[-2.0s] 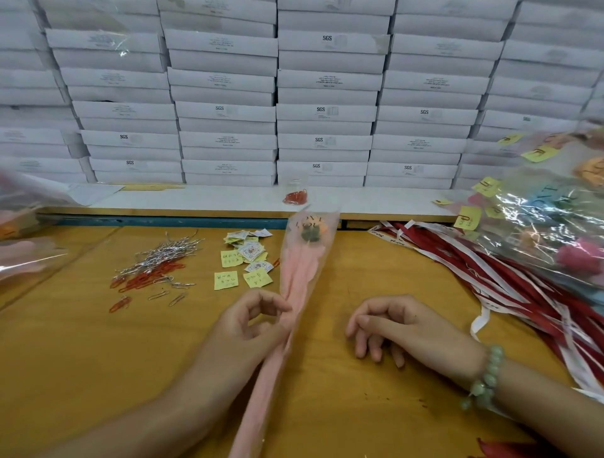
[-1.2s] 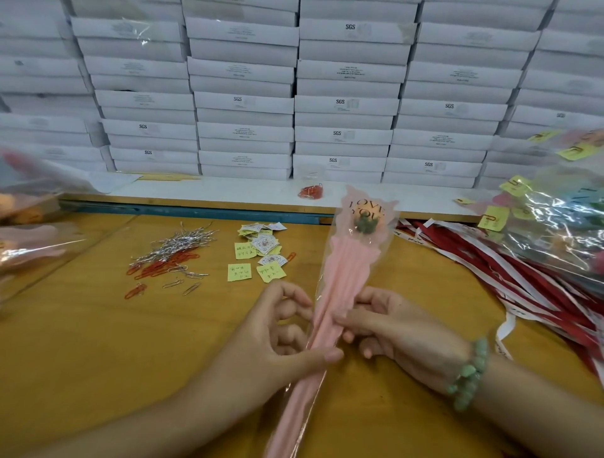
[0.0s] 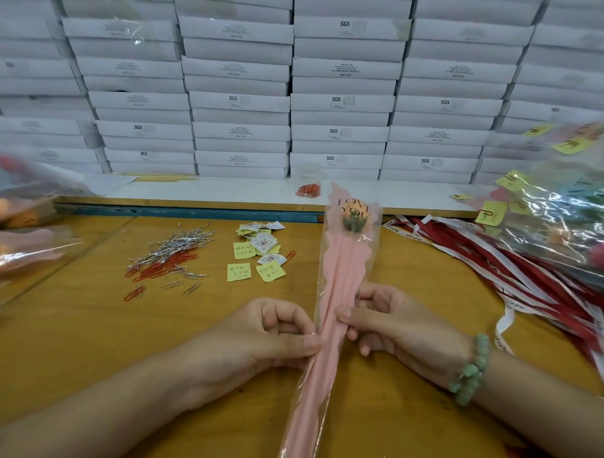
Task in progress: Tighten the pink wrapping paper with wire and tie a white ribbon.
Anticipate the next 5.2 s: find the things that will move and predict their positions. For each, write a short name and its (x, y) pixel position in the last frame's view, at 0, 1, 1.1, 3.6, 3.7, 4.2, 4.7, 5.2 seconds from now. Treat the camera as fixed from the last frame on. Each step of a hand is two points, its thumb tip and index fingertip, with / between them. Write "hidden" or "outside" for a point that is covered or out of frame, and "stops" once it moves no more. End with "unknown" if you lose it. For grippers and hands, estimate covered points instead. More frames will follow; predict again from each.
silver wire twist tie: hidden hidden hidden hidden hidden (142, 245) (192, 215) (339, 332)
left hand: (329, 353)/(324, 342) (328, 345)/(329, 323) (326, 347)/(329, 325) unknown
right hand: (336, 319)/(323, 312) (331, 340)/(327, 328) (330, 342)/(327, 329) (336, 353)/(316, 313) (336, 351)/(317, 313) (337, 353)/(316, 309) (335, 346)/(319, 311) (337, 346)/(321, 305)

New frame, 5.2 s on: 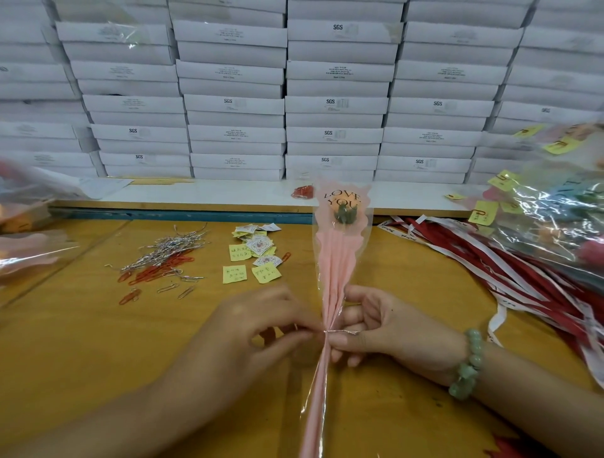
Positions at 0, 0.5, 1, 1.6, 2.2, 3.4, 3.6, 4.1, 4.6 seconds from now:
orange flower in pink paper and clear sleeve: (328, 332) (328, 338) (325, 337) (323, 334) (314, 334) (308, 331) (309, 329) (311, 328) (320, 333)
silver wire twist tie: (332, 331) (336, 339) (327, 337) (323, 335) (317, 334) (312, 334) (313, 332) (317, 332) (323, 345)
left hand: (312, 336)/(329, 332) (319, 354)/(331, 351) (314, 343)/(331, 338) (313, 346)/(313, 337) (322, 338)/(318, 328) (315, 334)/(322, 326) (316, 329)/(317, 323) (320, 329)/(319, 318) (329, 341)/(322, 325)
right hand: (331, 346)/(315, 305) (329, 353)/(319, 313) (335, 341)/(324, 313) (331, 342)/(317, 316) (319, 346)/(319, 323) (314, 342)/(331, 352) (315, 334)/(322, 348) (315, 333)/(317, 343) (331, 297)/(318, 304)

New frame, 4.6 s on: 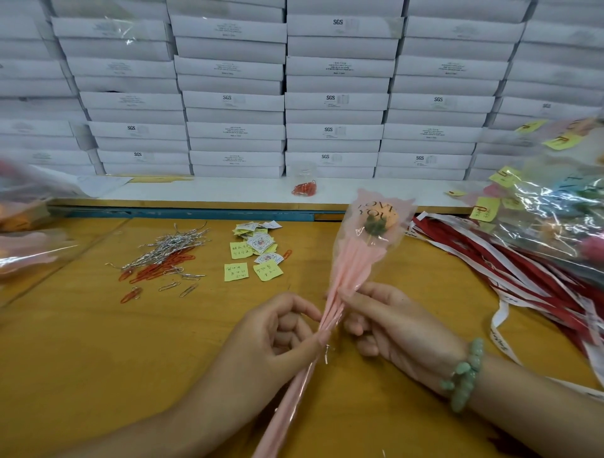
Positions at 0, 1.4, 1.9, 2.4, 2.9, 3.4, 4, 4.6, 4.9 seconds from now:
orange flower in pink paper and clear sleeve: (324, 330) (326, 333) (321, 326) (319, 324) (309, 340) (281, 340) (332, 344) (360, 334) (369, 333)
silver wire twist tie: (327, 342) (326, 333) (321, 326) (319, 323) (301, 331) (281, 339) (332, 344) (359, 333) (369, 333)
white ribbon with black lettering: (494, 329) hidden (365, 330) (330, 357) (327, 368) (297, 365) (340, 377) (371, 363) (373, 358)
left hand: (333, 338)/(326, 323) (340, 364)/(345, 354) (337, 356)/(339, 351) (337, 343)/(326, 343) (317, 325)/(309, 345) (257, 356)/(199, 340) (239, 285)/(223, 302) (286, 280)/(332, 262) (294, 311)/(330, 275)

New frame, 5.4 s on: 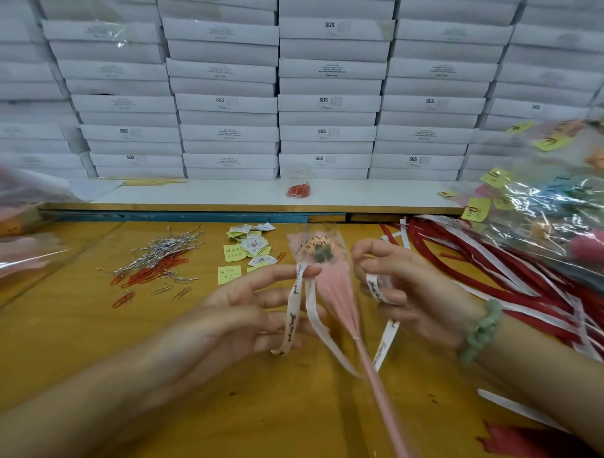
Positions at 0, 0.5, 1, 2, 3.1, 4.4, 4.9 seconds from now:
orange flower in pink paper and clear sleeve: (358, 338) (373, 330) (352, 360) (356, 345) (336, 361) (349, 368) (349, 368)
silver wire twist tie: (358, 338) (374, 331) (354, 366) (357, 345) hidden hidden hidden
white ribbon with black lettering: (361, 375) (377, 353) (355, 389) (359, 372) (344, 387) (344, 377) (343, 376)
left hand: (289, 322)/(322, 274) (277, 320)/(308, 257) (293, 311)/(314, 266) (339, 346)/(366, 324) (351, 362)/(364, 323) (332, 322)/(333, 328) (348, 342)/(329, 326)
right hand: (356, 270)/(357, 263) (351, 296)/(350, 285) (331, 289)/(330, 295) (398, 221)/(380, 228) (348, 249)/(323, 244) (381, 298)/(366, 302) (363, 286)/(367, 290)

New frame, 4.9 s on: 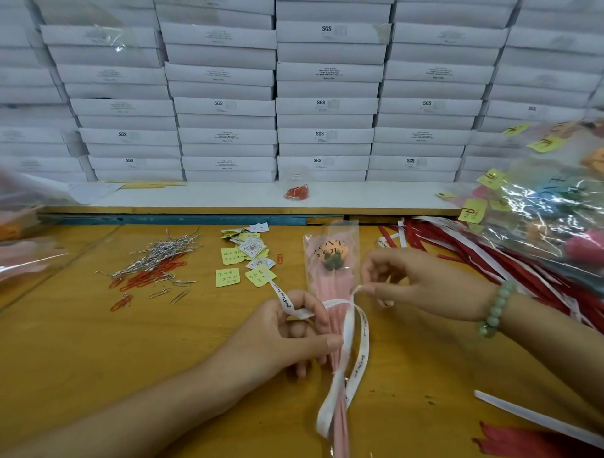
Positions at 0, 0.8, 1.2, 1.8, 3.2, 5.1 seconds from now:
white ribbon with black lettering: (340, 378) (328, 345) (336, 356) (333, 304) (341, 294) (337, 373)
left hand: (345, 344)/(326, 328) (333, 337)/(318, 312) (326, 330)/(327, 303) (335, 340)/(333, 316) (296, 283)/(305, 293) (213, 323)/(232, 310)
right hand: (360, 288)/(364, 292) (345, 308)/(340, 293) (331, 326)/(337, 293) (338, 296)/(345, 282) (362, 277)/(346, 271) (404, 314)/(431, 347)

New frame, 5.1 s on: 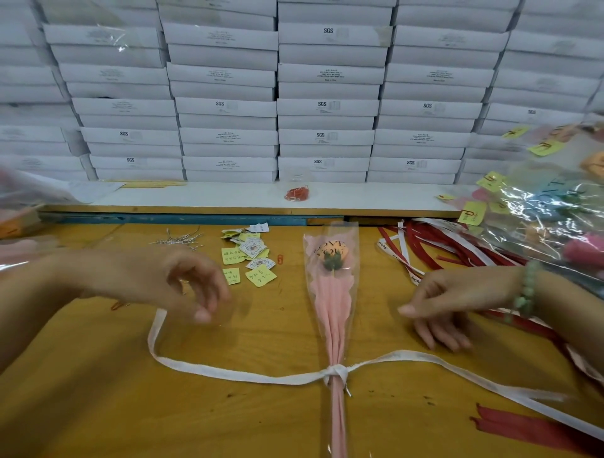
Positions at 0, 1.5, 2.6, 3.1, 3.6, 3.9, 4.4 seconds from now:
orange flower in pink paper and clear sleeve: (337, 370) (337, 370) (318, 375) (315, 375) (312, 374) (316, 367) (321, 365)
white ribbon with black lettering: (336, 373) (340, 367) (324, 347) (323, 337) stops
left hand: (214, 322)/(232, 310) (336, 326)/(358, 325) (342, 333)/(356, 339) (329, 321)/(349, 350) (329, 322)/(334, 337) (328, 333)/(329, 328) (326, 332)/(327, 320)
right hand: (404, 315)/(430, 348) (360, 361)/(361, 360) (354, 277)/(325, 295) (329, 318)/(321, 315) (329, 322)/(337, 323) (330, 329)/(338, 327) (325, 332)/(329, 317)

